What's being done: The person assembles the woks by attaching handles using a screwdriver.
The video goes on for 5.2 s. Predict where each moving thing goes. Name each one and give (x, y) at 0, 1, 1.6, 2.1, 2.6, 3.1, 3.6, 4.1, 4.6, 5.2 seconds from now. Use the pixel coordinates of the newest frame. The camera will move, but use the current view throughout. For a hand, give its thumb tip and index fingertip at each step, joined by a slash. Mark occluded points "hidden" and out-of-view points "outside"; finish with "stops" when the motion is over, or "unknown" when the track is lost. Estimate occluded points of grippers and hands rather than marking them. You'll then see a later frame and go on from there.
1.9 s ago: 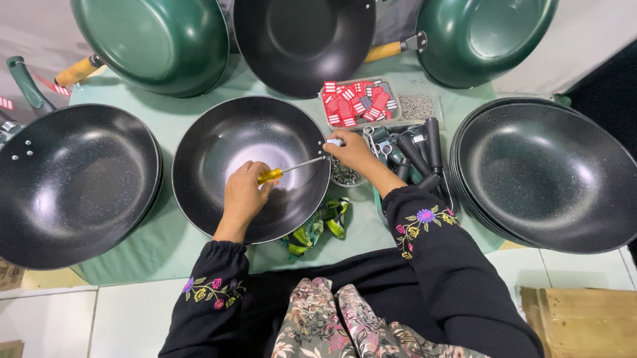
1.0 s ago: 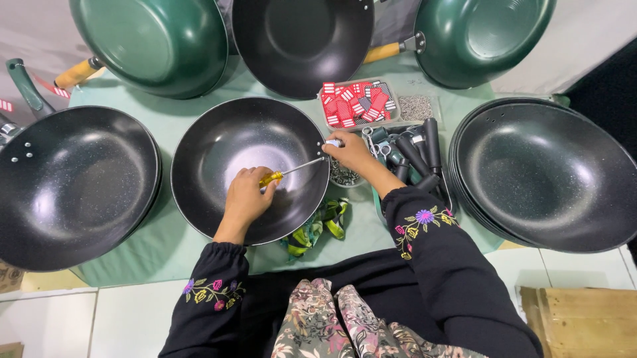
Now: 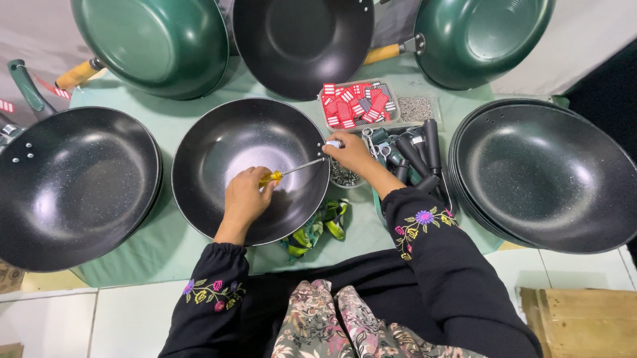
yellow-handled screwdriver: (284, 173) (285, 176) (281, 171) (307, 177) (348, 199) (365, 227) (372, 226) (410, 216) stops
left hand: (274, 185)/(269, 176) (279, 185)/(274, 179) (275, 183)/(272, 177) (296, 193)/(297, 183) (337, 214)/(338, 206) (357, 229)/(358, 226) (372, 230)/(362, 205) (370, 204)/(361, 178) (386, 171)/(381, 154) (390, 188)/(382, 168)
right hand: (324, 150)/(326, 145) (322, 149)/(325, 142) (324, 141)/(328, 130) (340, 134)/(340, 122) (361, 172)/(359, 175) (356, 224)/(355, 222) (357, 218)/(356, 218) (387, 168)/(380, 166) (412, 123)/(405, 121) (394, 143)/(398, 143)

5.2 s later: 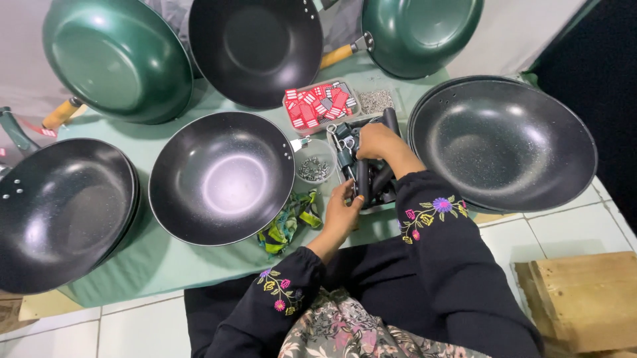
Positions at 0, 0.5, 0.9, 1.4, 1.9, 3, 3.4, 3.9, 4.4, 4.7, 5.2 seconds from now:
black wok handle: (370, 149) (343, 173) (319, 183) (303, 189) (307, 179) (315, 163) (319, 166) (327, 184) (325, 186) (324, 175) (314, 174)
left hand: (361, 198)/(352, 180) (353, 198)/(339, 179) (338, 197)/(329, 186) (322, 194)/(317, 200) (308, 189)/(304, 168) (320, 188)/(313, 172) (327, 197)/(318, 186) (327, 176)/(313, 157) (319, 167)/(317, 160) (331, 189)/(300, 152) (326, 188)/(319, 156)
right hand: (360, 154)/(365, 154) (330, 162)/(328, 143) (316, 195)/(313, 175) (298, 204)/(295, 180) (302, 192)/(294, 171) (309, 174)/(313, 148) (306, 160)/(312, 144) (320, 158)/(315, 153) (324, 164)/(317, 167) (322, 165)/(325, 131) (310, 186)/(313, 156)

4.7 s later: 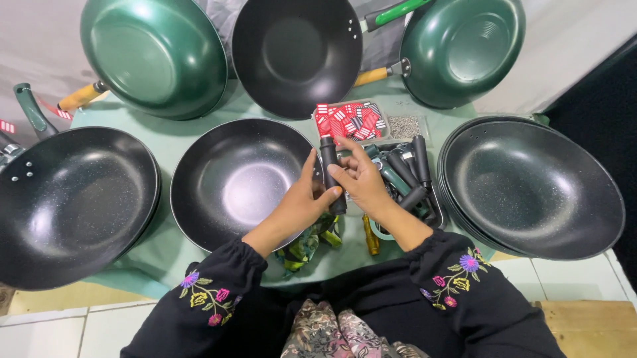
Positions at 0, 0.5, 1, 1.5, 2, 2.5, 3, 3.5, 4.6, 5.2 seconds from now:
black wok handle: (332, 176) (324, 174) (326, 172) (372, 139) (372, 146) (373, 150) (370, 155) stops
left hand: (339, 190)/(312, 153) (333, 188)/(330, 159) (324, 184)/(334, 166) (316, 163)/(310, 138) (338, 176)/(333, 149) (343, 172)/(342, 158) (343, 172)/(342, 158) stops
right hand: (331, 167)/(337, 136) (318, 185)/(324, 158) (317, 183)/(323, 157) (358, 145)/(363, 128) (372, 155)/(360, 141) (375, 158)/(364, 145) (372, 159)/(363, 152) (365, 158)/(356, 152) (390, 165)/(376, 142) (385, 163)/(376, 147)

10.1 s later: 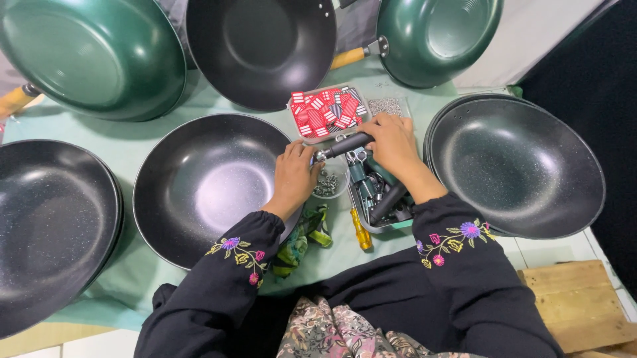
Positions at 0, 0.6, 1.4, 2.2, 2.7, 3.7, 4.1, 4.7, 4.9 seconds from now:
green handle end cap with metal hook rod: hidden hidden hidden (356, 176) (373, 186) (317, 150) (308, 158) (294, 162) (305, 163)
left hand: (322, 165)/(315, 154) (320, 168)/(316, 150) (318, 165)/(319, 144) (334, 223)/(333, 208) (354, 221)/(352, 218) (329, 185)/(330, 185) (313, 183)/(319, 179) (291, 171)/(300, 167) (296, 174)/(303, 167)
right hand: (369, 147)/(358, 132) (356, 152)/(345, 137) (358, 176)/(347, 165) (360, 181)/(350, 167) (377, 192)/(368, 176) (317, 172)/(316, 146) (304, 172)/(306, 153) (317, 174)/(317, 142) (318, 168)/(343, 107)

